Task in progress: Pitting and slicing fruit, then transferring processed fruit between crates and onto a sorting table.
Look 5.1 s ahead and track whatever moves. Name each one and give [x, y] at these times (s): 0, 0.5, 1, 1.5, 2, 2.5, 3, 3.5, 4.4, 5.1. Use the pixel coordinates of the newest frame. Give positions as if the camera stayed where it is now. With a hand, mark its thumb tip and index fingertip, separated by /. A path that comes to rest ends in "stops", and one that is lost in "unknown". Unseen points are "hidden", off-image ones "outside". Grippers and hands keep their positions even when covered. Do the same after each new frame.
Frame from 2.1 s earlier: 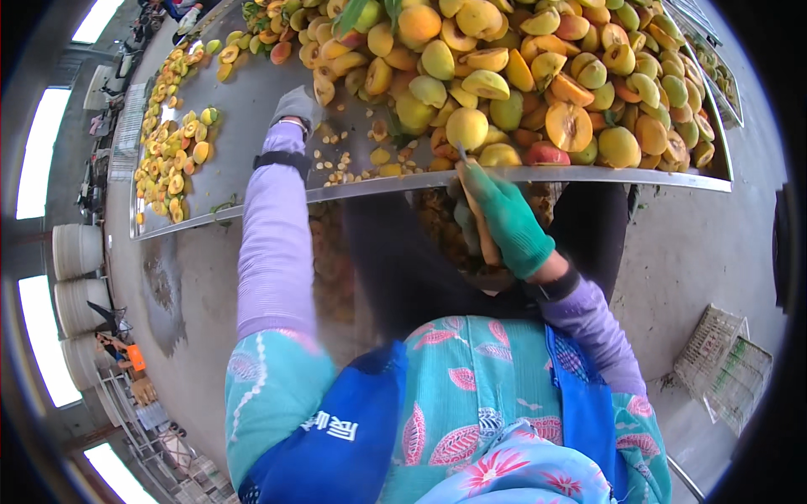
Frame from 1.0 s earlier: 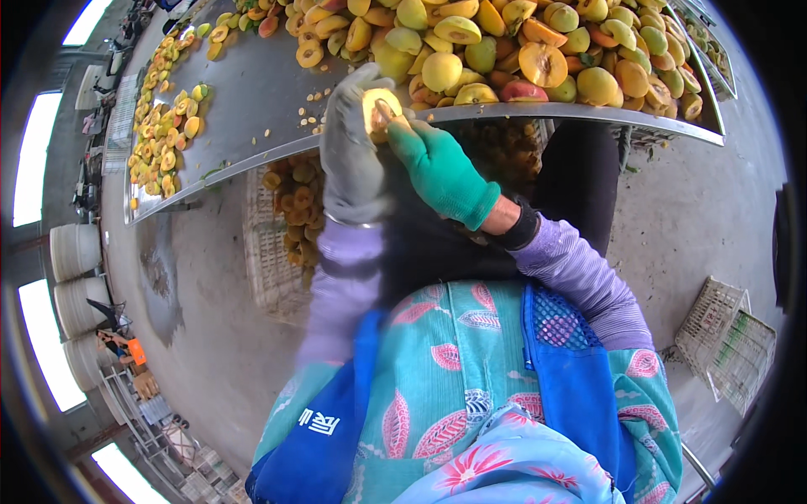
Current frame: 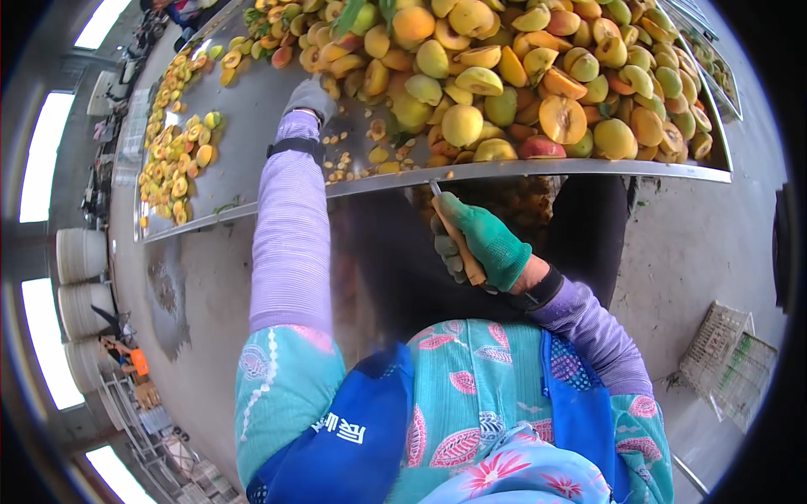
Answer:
wooden-handled pitting knife: [456, 234] [409, 159] [439, 183] [444, 190] [481, 249] [441, 156] [439, 171] [443, 162] hidden [469, 186]
yellow peach half: [327, 87] [403, 152] [436, 169] [451, 177] hidden hidden hidden hidden hidden hidden
yellow-green peach half: hidden hidden hidden hidden hidden [420, 121] [430, 149] [431, 139] [448, 146] [465, 138]
left hand: [334, 88]/[317, 74] [393, 135]/[398, 116] [402, 140]/[415, 127] [426, 135]/[445, 137] [340, 171]/[326, 162] [400, 110]/[413, 98] [404, 123]/[426, 117] [405, 118]/[420, 110] [435, 133]/[437, 130] [461, 102]/[469, 115]
right hand: [446, 196]/[443, 225] [403, 168]/[424, 173] [431, 182]/[434, 182] [442, 190]/[430, 199] [470, 207]/[464, 237] [437, 167]/[453, 173] [428, 181]/[443, 185] [432, 170]/[439, 173] [421, 207]/[419, 191] [452, 139]/[430, 169]

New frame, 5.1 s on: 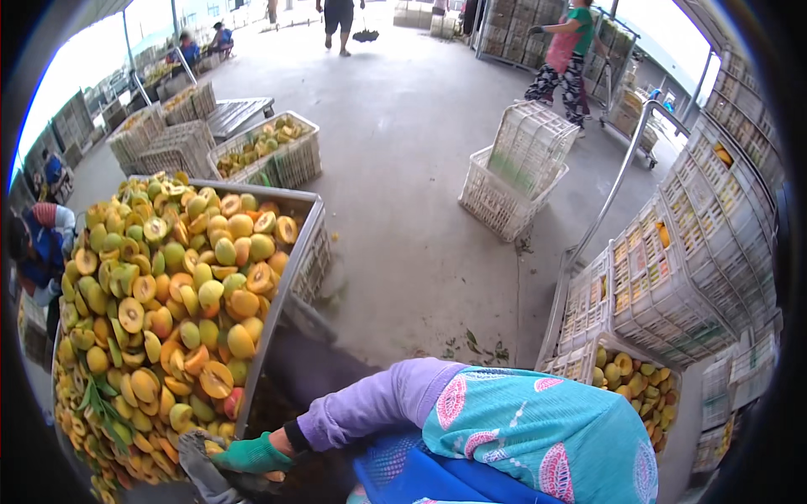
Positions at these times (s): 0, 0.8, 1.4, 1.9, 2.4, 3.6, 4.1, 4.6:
wooden-handled pitting knife: [246, 462] [263, 494] [279, 464] [75, 295] hidden [227, 389] [235, 452] [242, 481]
yellow-green peach half: [213, 447] [224, 481] hidden hidden hidden hidden hidden hidden
sprig of green leaves: [101, 408] [101, 408] [101, 408] [101, 408] hidden [282, 447] hidden hidden
large orange peach half: hidden hidden hidden hidden hidden [190, 384] [218, 480] [230, 487]
left hand: [188, 436]/[198, 435] [211, 471]/[211, 457] [195, 502]/outside [89, 351]/[62, 347] [147, 417]/[135, 408] [277, 449]/[239, 430] [221, 487]/[203, 474] [209, 494]/[211, 475]
right hand: [208, 458]/[227, 479] [225, 493]/[249, 501] [250, 454]/[271, 468] [73, 303]/[83, 294] [101, 394]/[104, 383] [186, 362]/[185, 380] [240, 467]/[242, 448] [252, 491]/[256, 472]

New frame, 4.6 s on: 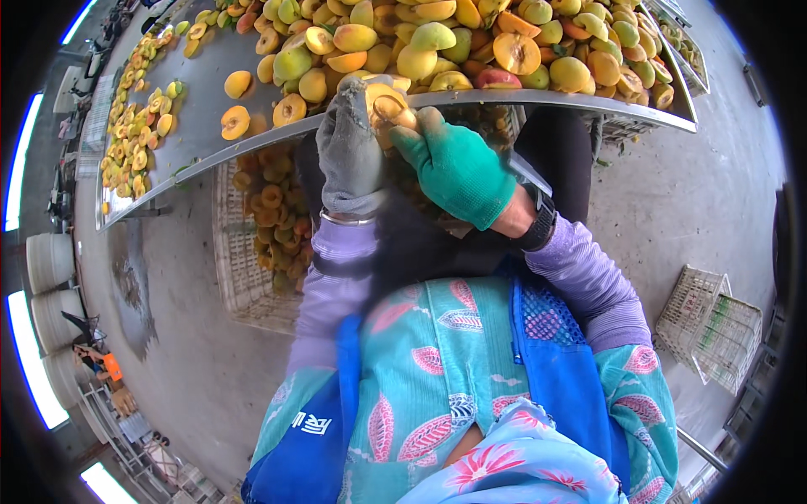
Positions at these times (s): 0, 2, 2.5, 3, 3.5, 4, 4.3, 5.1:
wooden-handled pitting knife: [405, 121] [417, 160] [344, 109] [366, 111] [365, 111] [412, 174] [409, 173] [365, 122]
large orange peach half: [386, 108] [283, 156] hidden hidden hidden hidden hidden hidden
orange-yellow peach half: [235, 122] [235, 122] [271, 98] [358, 89] [369, 84] [280, 146] hidden hidden
orange-yellow peach half: [289, 112] [289, 112] [289, 112] [289, 112] [289, 112] [289, 112] [289, 110] [356, 101]
left hand: [357, 86]/[385, 80] [264, 132]/[270, 129] [276, 89]/[273, 79] [328, 69]/[340, 65] [362, 60]/[366, 49] [270, 119]/[295, 115] [290, 104]/[272, 94] [331, 85]/[347, 79]
right hand: [401, 137]/[428, 134] [409, 125]/[402, 160] [345, 119]/[364, 123] [359, 118]/[381, 126] [361, 102]/[355, 134] [407, 127]/[400, 159] [400, 141]/[394, 167] [358, 129]/[372, 137]

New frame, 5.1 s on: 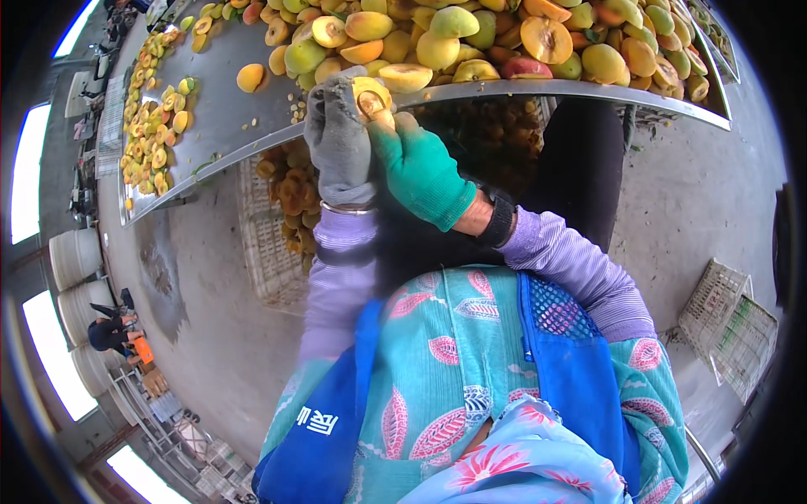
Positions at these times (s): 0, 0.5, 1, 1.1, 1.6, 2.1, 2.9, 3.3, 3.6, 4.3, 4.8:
wooden-handled pitting knife: [382, 120] [400, 126] [411, 165] [403, 151] [434, 161] [362, 107] [383, 123] [442, 165] [389, 169] [428, 134] [360, 93]
orange-yellow peach half: [371, 98] [397, 98] [397, 97] [383, 84] hidden hidden hidden hidden hidden hidden hidden
green-skinned peach half: [304, 55] [304, 55] [304, 55] [304, 55] [320, 73] [342, 97] [373, 80] [420, 70] [367, 88] hidden hidden
orange peach half: [251, 77] [251, 77] [251, 77] [251, 77] [251, 77] [251, 77] [251, 77] [251, 77] [251, 77] [251, 81] [327, 97]
left hand: [342, 84]/[359, 75] [364, 66]/[389, 70] [399, 81]/[409, 62] [391, 71]/[408, 62] [307, 67]/[294, 41] [290, 78]/[346, 54] [354, 54]/[380, 55] [388, 72]/[390, 43] [323, 73]/[350, 63] [254, 89]/[250, 74] [291, 75]/[326, 55]
right hand: [375, 129]/[391, 134] [389, 116]/[385, 151] [386, 106]/[382, 154] [387, 94]/[385, 132] [429, 120]/[420, 148] [360, 123]/[381, 117] [373, 99]/[360, 131] [420, 92]/[405, 120] [374, 108]/[381, 157] [407, 103]/[407, 132] [352, 105]/[373, 105]

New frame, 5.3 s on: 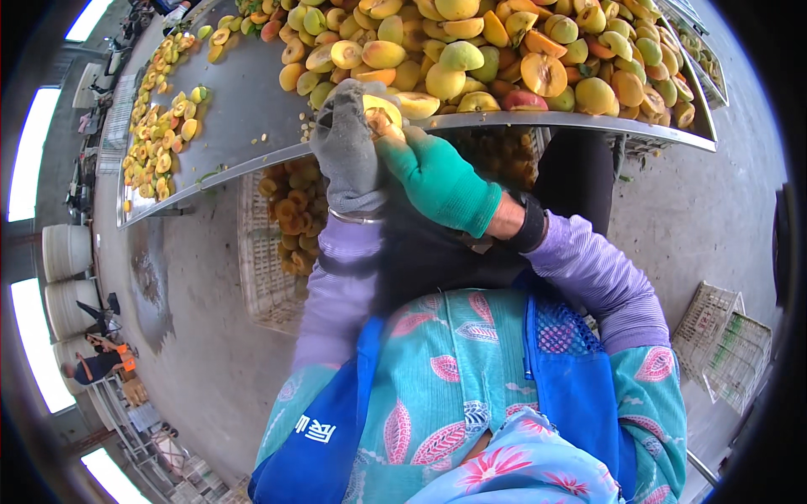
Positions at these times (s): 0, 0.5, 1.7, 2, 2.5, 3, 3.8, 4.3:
wooden-handled pitting knife: [391, 132] [410, 173] [389, 134] [398, 141] [406, 138] [413, 196] [403, 122] [394, 131]
yellow peach half: [293, 77] [293, 77] [377, 121] [389, 119] [402, 113] [397, 125] hidden hidden
yellow-green peach half: hidden hidden hidden hidden hidden hidden [339, 99] [385, 112]
left hand: [350, 94]/[369, 87] [387, 80]/[407, 91] [345, 95]/[377, 94] [367, 95]/[377, 92] [390, 90]/[395, 83] [397, 86]/[415, 102] [350, 108]/[353, 88] [357, 86]/[382, 83]
right hand: [380, 140]/[391, 148] [395, 121]/[390, 152] [384, 148]/[406, 151] [387, 151]/[400, 148] [398, 143]/[400, 148] [402, 143]/[399, 188] [399, 125]/[401, 145] [386, 141]/[393, 145]

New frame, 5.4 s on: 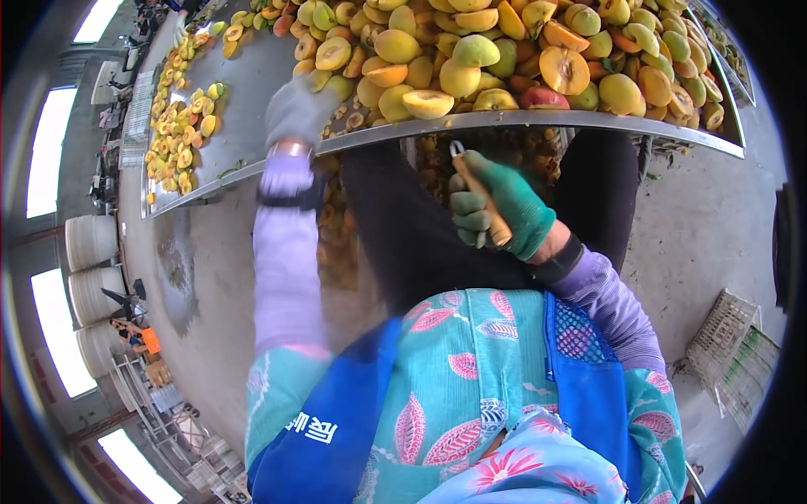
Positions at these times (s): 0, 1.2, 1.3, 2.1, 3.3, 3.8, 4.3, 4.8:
wooden-handled pitting knife: [479, 194] [453, 121] [454, 122] hidden [488, 161] [429, 106] [431, 154] [440, 141]
yellow peach half: hidden hidden hidden hidden [342, 98] [403, 132] [418, 120] [425, 130]
left hand: [331, 99]/[313, 94] [398, 86]/[396, 70] [399, 94]/[396, 78] [314, 139]/[306, 139] [301, 90]/[341, 70] [389, 108]/[401, 86] [381, 95]/[422, 90] [376, 101]/[421, 98]
right hand: [473, 152]/[465, 184] [423, 152]/[422, 133] [424, 163]/[423, 144] [420, 134]/[434, 184] [473, 117]/[465, 141] [412, 126]/[440, 104] [416, 172]/[435, 154] [434, 160]/[460, 154]

